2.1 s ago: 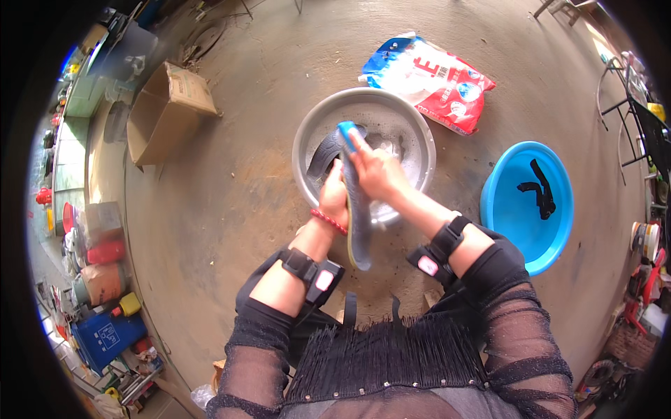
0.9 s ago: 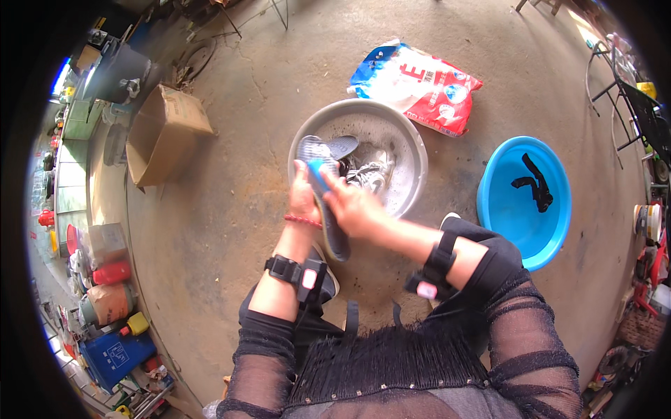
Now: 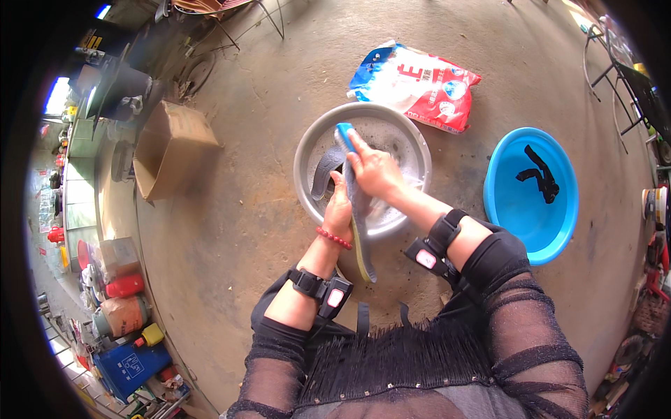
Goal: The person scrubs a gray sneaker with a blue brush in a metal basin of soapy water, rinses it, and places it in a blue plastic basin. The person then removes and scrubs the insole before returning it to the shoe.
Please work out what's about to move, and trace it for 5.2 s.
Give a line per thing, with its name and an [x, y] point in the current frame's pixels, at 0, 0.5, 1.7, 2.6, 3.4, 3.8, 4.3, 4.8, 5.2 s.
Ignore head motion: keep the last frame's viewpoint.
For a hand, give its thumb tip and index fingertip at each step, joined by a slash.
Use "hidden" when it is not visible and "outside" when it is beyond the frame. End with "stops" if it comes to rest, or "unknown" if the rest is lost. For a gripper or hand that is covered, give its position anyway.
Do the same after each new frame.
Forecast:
blue scrub brush: [347, 137] [331, 169] [320, 191] [335, 154] [318, 185] [318, 190] [335, 152] [338, 155] [356, 145]
gray insole with yellow underside: [356, 207] [339, 205] [303, 171] [340, 166] [313, 161] [310, 164] [338, 173] [328, 165] [341, 160]
left hand: [329, 172]/[360, 170] [309, 169]/[339, 162] [282, 171]/[311, 155] [322, 169]/[349, 159] [292, 164]/[315, 151] [291, 170]/[315, 156] [317, 167]/[341, 156] [308, 165]/[333, 147] [311, 160]/[344, 153]
right hand: [349, 158]/[352, 132] [341, 190]/[335, 168] [336, 205]/[332, 178] [342, 178]/[341, 158] [333, 201]/[328, 181] [334, 206]/[327, 186] [343, 174]/[345, 151] [338, 177]/[346, 149] [350, 172]/[350, 156]

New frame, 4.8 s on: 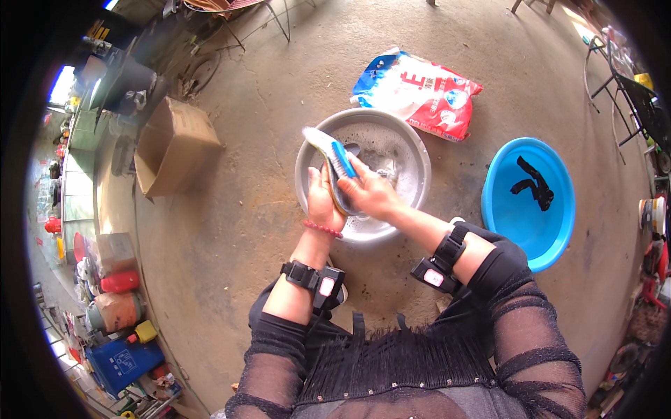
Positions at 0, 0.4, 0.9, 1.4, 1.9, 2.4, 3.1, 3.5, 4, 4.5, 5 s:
blue scrub brush: [342, 160] [360, 151] [329, 188] [330, 191] [368, 135] [318, 186] [355, 143] [367, 138] [376, 136] [373, 144] [353, 153]
gray insole with yellow underside: [331, 170] [342, 166] [301, 169] [324, 174] [363, 182] [317, 173] [347, 189] [358, 194] stops
gray insole with yellow underside: [350, 150] [350, 150] [350, 150] [350, 150] [350, 150] [350, 150] [350, 150] [350, 150] [327, 148] [319, 151] [312, 186]
left hand: [311, 169]/[337, 152] [315, 165]/[347, 159] [301, 166]/[313, 153] [311, 167]/[328, 157] [349, 177]/[341, 167] [300, 168]/[335, 159] [328, 179]/[356, 180] [348, 193]/[342, 189] [329, 179]/[312, 174] [319, 169]/[324, 170] [320, 166]/[337, 169]
right hand: [341, 182]/[349, 155] [353, 177]/[353, 161] [345, 207]/[336, 178] [345, 207]/[338, 181] [368, 169]/[375, 140] [340, 211]/[329, 181] [365, 158]/[364, 140] [379, 155]/[377, 137] [387, 144]/[382, 134] [372, 165]/[379, 150] [337, 178]/[352, 158]

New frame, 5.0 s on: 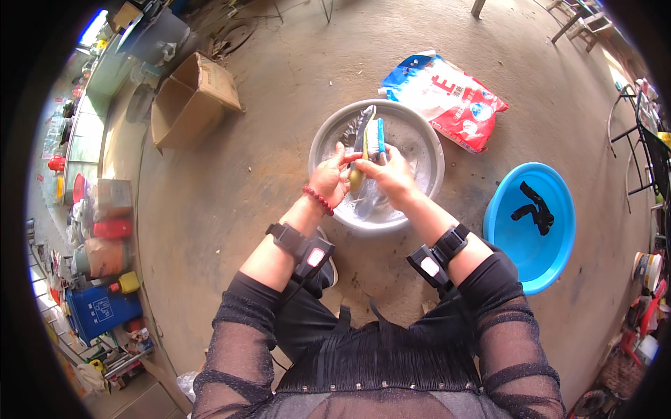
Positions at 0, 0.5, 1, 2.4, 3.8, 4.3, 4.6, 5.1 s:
blue scrub brush: [376, 140] [412, 175] [424, 212] [360, 185] [362, 156] [364, 155] [340, 174] [333, 188]
gray insole with yellow underside: [361, 152] [284, 177] [279, 175] [308, 211] [359, 182] [370, 180] [351, 188] [362, 180]
round metal basin: [376, 166] [376, 166] [381, 165] [382, 199] stops
left hand: [342, 146]/[357, 153] [336, 160]/[316, 143] [337, 163]/[333, 150] [339, 168]/[364, 163] [333, 164]/[371, 170] [337, 166]/[369, 164] [314, 156]/[345, 156] [316, 157]/[348, 157]
right hand: [357, 161]/[374, 145] [389, 189]/[394, 193] [401, 221]/[405, 221] [379, 213]/[370, 188] [365, 182]/[366, 164] [367, 178]/[375, 155] [350, 195]/[351, 169] [347, 200]/[344, 176]

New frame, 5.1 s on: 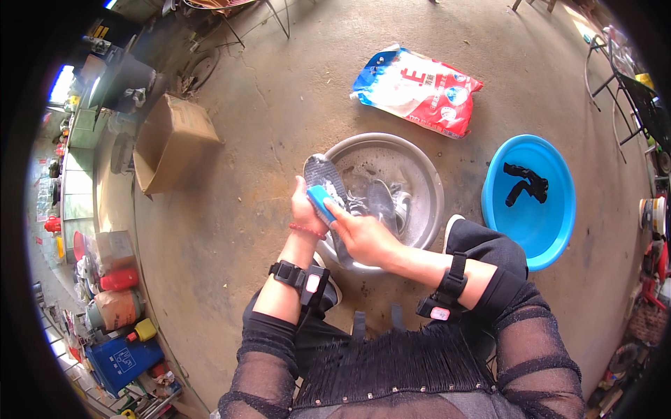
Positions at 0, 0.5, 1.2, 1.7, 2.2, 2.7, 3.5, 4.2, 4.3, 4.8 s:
blue scrub brush: [322, 203] [340, 165] [342, 167] [334, 193] [343, 160] [331, 186] [342, 164] [352, 163] [354, 163] [378, 138]
gray insole with yellow underside: [330, 204] [350, 215] [351, 213] [325, 193] [355, 214] [343, 207] [346, 209] [345, 206] [346, 205] [352, 177]
left hand: [300, 176]/[331, 170] [315, 178]/[343, 170] [315, 179]/[335, 170] [301, 175]/[324, 165] [321, 176]/[345, 169] [313, 175]/[344, 172] [316, 171]/[344, 165] [315, 167]/[344, 159] [313, 168]/[341, 158] [340, 179]/[368, 172]
right hand: [337, 213]/[331, 189] [349, 190]/[346, 167] [350, 197]/[348, 175] [345, 211]/[338, 188] [349, 190]/[347, 166] [342, 198]/[334, 175] [352, 189]/[352, 163] [352, 196]/[366, 156] [354, 200]/[370, 158] [367, 163]/[384, 138]

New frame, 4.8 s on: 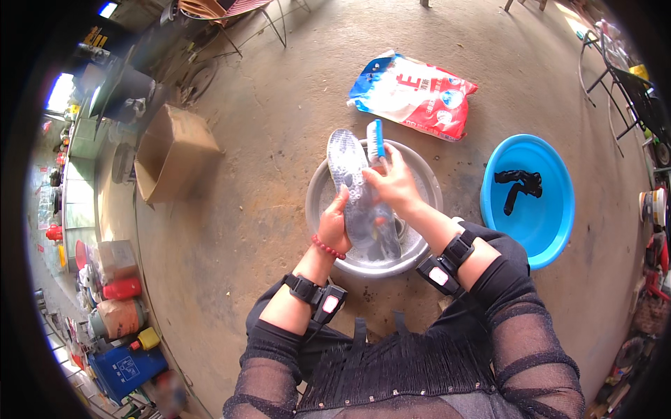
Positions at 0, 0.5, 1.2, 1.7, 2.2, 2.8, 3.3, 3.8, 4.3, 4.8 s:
blue scrub brush: [375, 145] [328, 207] [331, 198] [342, 177] [339, 168] [328, 202] [328, 202] [325, 192] [336, 182] [335, 191]
gray insole with yellow underside: [351, 183] [315, 178] [317, 172] [334, 186] [331, 187] [324, 177] [325, 184] [318, 172] [325, 175] [327, 173]
left hand: [339, 186]/[366, 179] [295, 177]/[322, 165] [306, 180]/[330, 172] [323, 179]/[346, 173] [315, 177]/[334, 167] [294, 180]/[326, 168] [289, 178]/[326, 164] [286, 173]/[317, 159] [316, 176]/[329, 167] [320, 178]/[336, 169]
right hand: [365, 169]/[381, 145] [345, 217]/[337, 199] [346, 210]/[341, 188] [355, 190]/[354, 173] [350, 190]/[349, 172] [341, 220]/[335, 198] [339, 225]/[336, 200] [342, 213]/[336, 187] [348, 205]/[344, 179] [348, 207]/[344, 183]

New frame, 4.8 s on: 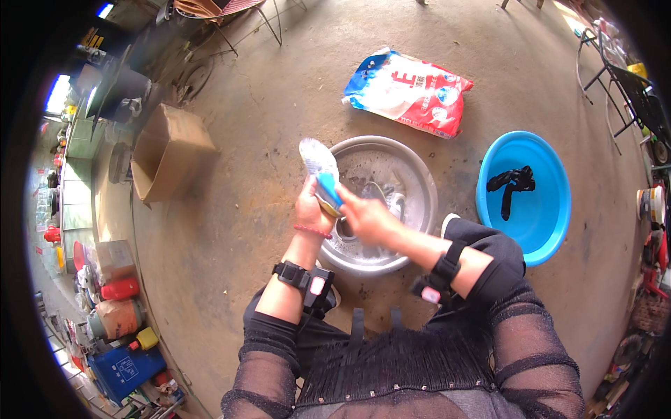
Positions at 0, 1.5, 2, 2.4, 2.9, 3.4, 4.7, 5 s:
blue scrub brush: [329, 190] [350, 151] [322, 198] [324, 191] [341, 157] [324, 191] [342, 155] [346, 149]
gray insole with yellow underside: [322, 172] [358, 182] [319, 193] [325, 198] [353, 212] [337, 205] [354, 213] [354, 210]
left hand: [315, 177]/[330, 167] [323, 178]/[346, 167] [289, 170]/[318, 163] [295, 170]/[330, 163] [314, 174]/[343, 166] [298, 172]/[334, 166] [324, 173]/[340, 162] [327, 173]/[342, 162]
right hand: [342, 206]/[339, 181] [356, 171]/[359, 146] [337, 219]/[329, 198] [337, 203]/[331, 177] [348, 182]/[348, 159] [341, 205]/[335, 180] [350, 183]/[350, 159] [350, 177]/[352, 153]

